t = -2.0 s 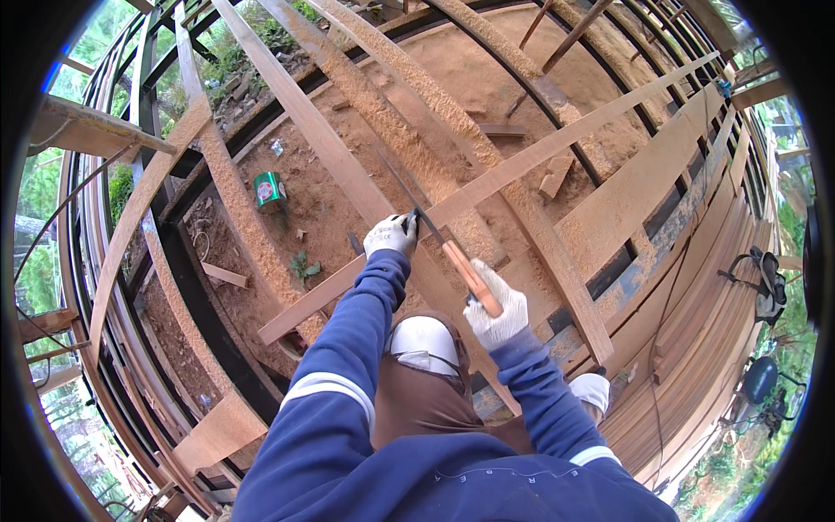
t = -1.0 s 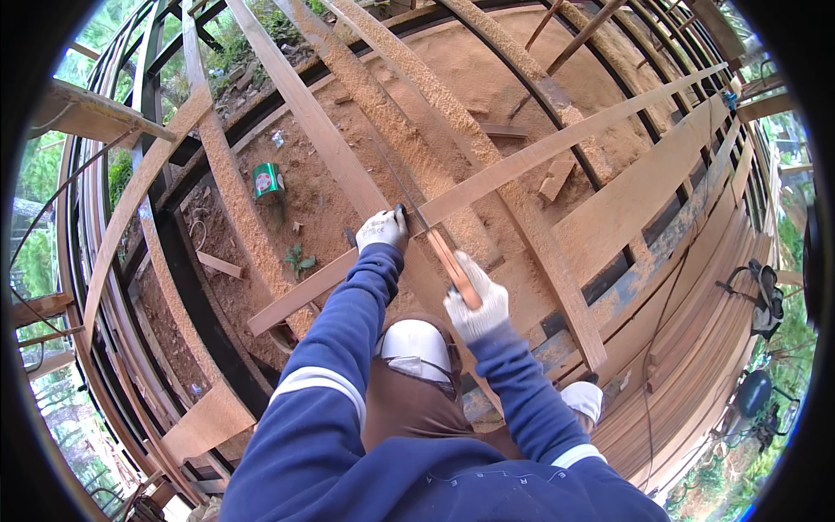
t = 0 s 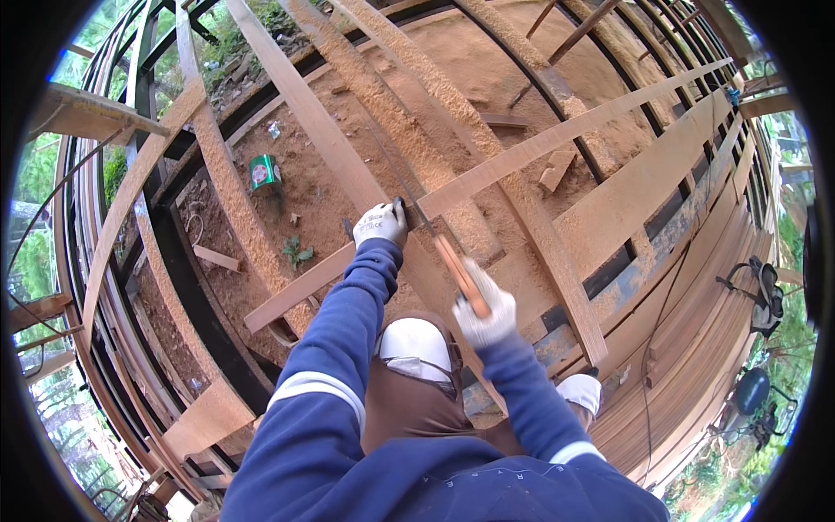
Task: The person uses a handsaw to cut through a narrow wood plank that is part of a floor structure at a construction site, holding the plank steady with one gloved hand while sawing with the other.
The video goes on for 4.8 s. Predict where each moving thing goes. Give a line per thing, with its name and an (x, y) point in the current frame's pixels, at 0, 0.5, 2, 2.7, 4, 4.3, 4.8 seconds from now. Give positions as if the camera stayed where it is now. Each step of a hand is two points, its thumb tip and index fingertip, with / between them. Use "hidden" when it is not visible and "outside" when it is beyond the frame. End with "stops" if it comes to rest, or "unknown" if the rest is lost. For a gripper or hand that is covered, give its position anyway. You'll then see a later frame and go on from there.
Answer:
handsaw with orange wooden handle: (438, 240) (439, 245) (443, 280) (498, 274) (485, 306) (481, 296) (487, 294)
long narrow grooved wood plank: (513, 159) (511, 157) (485, 163) (499, 158) (524, 175) (517, 177) (511, 178)
left hand: (398, 200)/(393, 216) (397, 202)/(391, 218) (378, 202)/(368, 213) (384, 197)/(377, 210) (401, 276)/(367, 238) (397, 276)/(365, 240) (393, 277)/(362, 240)
right hand: (468, 306)/(478, 266) (469, 310)/(477, 271) (464, 341)/(472, 296) (518, 350)/(532, 308) (509, 368)/(521, 334) (504, 352)/(515, 320) (507, 358)/(516, 315)

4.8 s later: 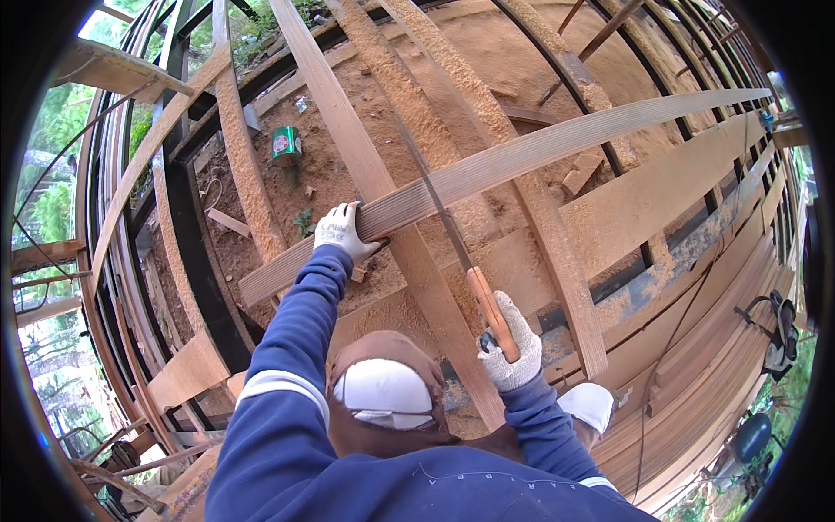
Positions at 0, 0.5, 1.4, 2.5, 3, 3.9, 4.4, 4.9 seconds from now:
handsaw with orange wooden handle: (468, 266) (461, 270) (455, 287) (484, 321) (473, 319) (433, 215) (445, 258) (476, 337)
right hand: (481, 344)/(501, 297) (485, 337)/(496, 300) (473, 355)/(488, 320) (491, 402)/(513, 361) (496, 394)/(516, 351) (458, 270)/(467, 237) (468, 331)/(486, 290) (489, 395)/(504, 347)

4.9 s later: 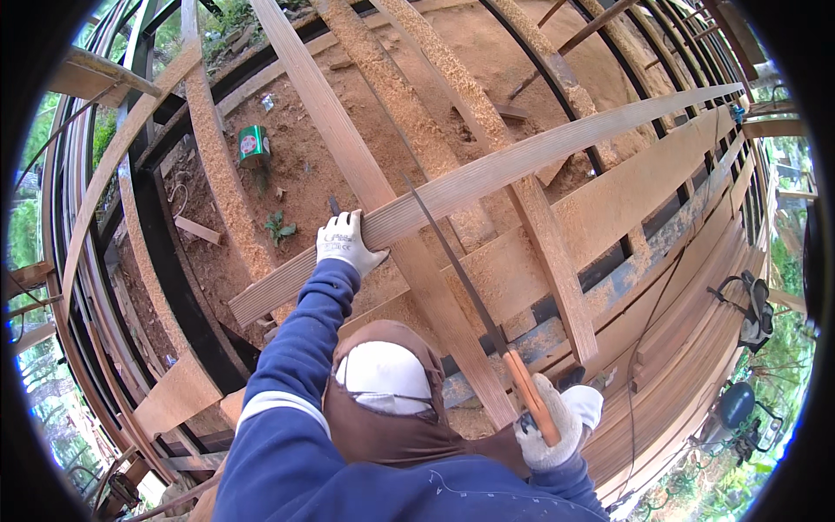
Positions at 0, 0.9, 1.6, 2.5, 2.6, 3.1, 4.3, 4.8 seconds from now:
handsaw with orange wooden handle: (498, 342) (470, 297) (443, 251) (463, 291) (438, 221) (432, 224) (470, 304) (432, 214)
long narrow grooved wood plank: (509, 164) (505, 166) (490, 170) (476, 171) (480, 171) (484, 170) (471, 161) (493, 141)
left hand: (386, 252)/(360, 212) (378, 256)/(353, 215) (368, 256)/(348, 215) (362, 255)/(342, 213) (364, 253)/(344, 211) (363, 251)/(345, 208) (357, 241)/(340, 200) (367, 215)/(341, 177)
right hand: (515, 394)/(526, 348) (486, 341)/(500, 300) (465, 335)/(476, 289) (477, 356)/(488, 313) (456, 305)/(470, 262) (451, 309)/(465, 261) (490, 360)/(497, 314) (453, 273)/(463, 238)

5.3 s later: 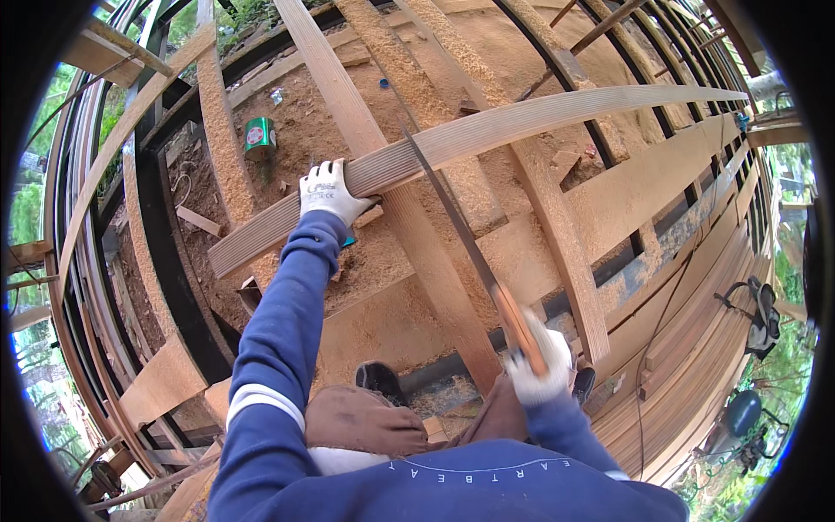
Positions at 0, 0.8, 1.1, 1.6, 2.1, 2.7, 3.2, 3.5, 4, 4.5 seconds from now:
handsaw with orange wooden handle: (492, 284) (470, 251) (435, 150) (436, 153) (434, 146) (473, 248) (487, 282) (445, 167) (427, 148) (439, 183)
long narrow grooved wood plank: (511, 121) (496, 120) (513, 126) (511, 125) (514, 124) (489, 117) (490, 120) (513, 115) (509, 114) (497, 113)
right hand: (503, 331)/(513, 294) (490, 309)/(503, 268) (460, 234)/(473, 194) (462, 231)/(473, 191) (459, 221)/(468, 187) (493, 306)/(506, 267) (502, 339)/(510, 297) (470, 252)/(483, 212) (462, 221)/(473, 187) (473, 247)/(481, 213)

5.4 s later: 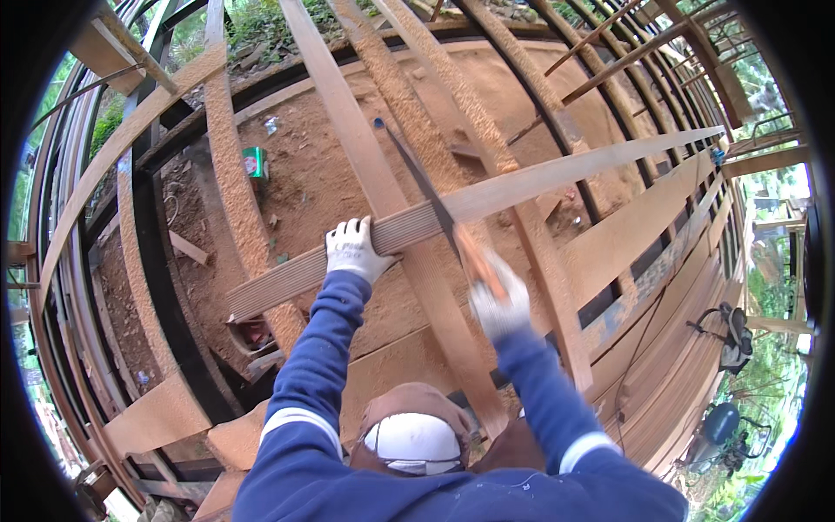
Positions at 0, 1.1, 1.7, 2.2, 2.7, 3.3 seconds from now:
handsaw with orange wooden handle: (451, 228) (493, 341) (543, 311) (554, 297) (515, 288) (501, 292)
long narrow grooved wood plank: (515, 187) (513, 172) (574, 165) stops
short grooved wood piece: hidden hidden (287, 298) (302, 320) (315, 351) (312, 357)
left hand: (397, 259)/(368, 218) (382, 246)/(353, 209) (339, 281)/(309, 251) (343, 315)/(314, 278) (365, 363)/(350, 324) (370, 371)/(359, 333)
right hand: (484, 301)/(490, 273) (505, 370)/(511, 339) (565, 390)/(572, 348) (550, 363)/(573, 331) (483, 362)/(516, 316) (472, 360)/(498, 316)

